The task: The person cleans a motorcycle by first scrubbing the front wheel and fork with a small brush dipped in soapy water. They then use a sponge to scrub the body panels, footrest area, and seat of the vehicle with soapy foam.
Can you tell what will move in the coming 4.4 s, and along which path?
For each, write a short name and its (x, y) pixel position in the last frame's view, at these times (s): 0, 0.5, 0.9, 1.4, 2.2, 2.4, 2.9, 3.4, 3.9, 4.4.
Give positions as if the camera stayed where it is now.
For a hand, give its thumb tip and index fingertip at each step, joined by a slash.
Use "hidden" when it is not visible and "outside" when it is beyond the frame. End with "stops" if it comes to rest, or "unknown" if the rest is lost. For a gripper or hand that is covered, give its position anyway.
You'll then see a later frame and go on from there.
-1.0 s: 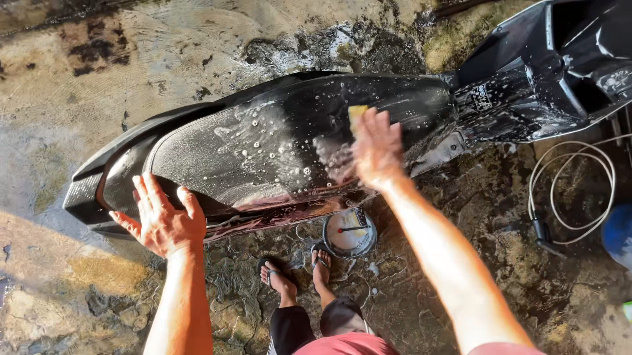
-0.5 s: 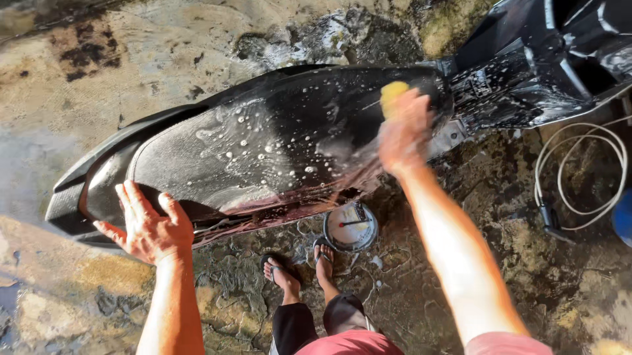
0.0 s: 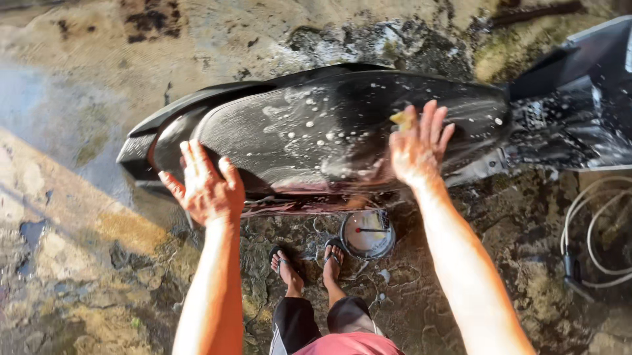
yellow sponge: (403, 120) (308, 105) (286, 104) (247, 140) (271, 136) (278, 135) (296, 132) (313, 128) (330, 125) hidden
left hand: (227, 163)/(195, 140) (226, 164)/(196, 142) (181, 152)/(158, 124) (173, 154)/(147, 121) (164, 157)/(146, 120) (164, 156)/(148, 119) (169, 153)/(146, 119) (220, 165)/(196, 132) (236, 164)/(208, 132) (246, 160)/(212, 126)
right hand: (389, 144)/(408, 115) (302, 141)/(301, 111) (279, 148)/(281, 118) (247, 142)/(241, 122) (260, 127)/(250, 105) (274, 115)/(291, 98) (207, 149)/(198, 125) (270, 163)/(266, 133) (324, 129)/(330, 102) (449, 92)/(455, 72)

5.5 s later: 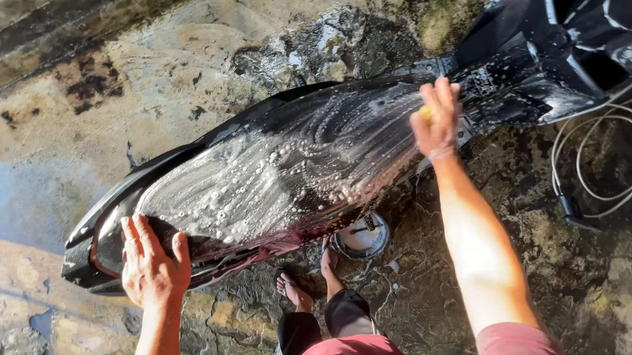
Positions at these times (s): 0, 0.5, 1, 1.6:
yellow sponge: (426, 115) hidden hidden (214, 179)
left hand: (180, 240)/(134, 222) (181, 241)/(135, 222) (177, 240)/(134, 222) (123, 254)/(87, 235)
right hand: (422, 123)/(422, 107) (375, 147)/(348, 144) (330, 175)/(325, 150) (206, 211)/(198, 189)

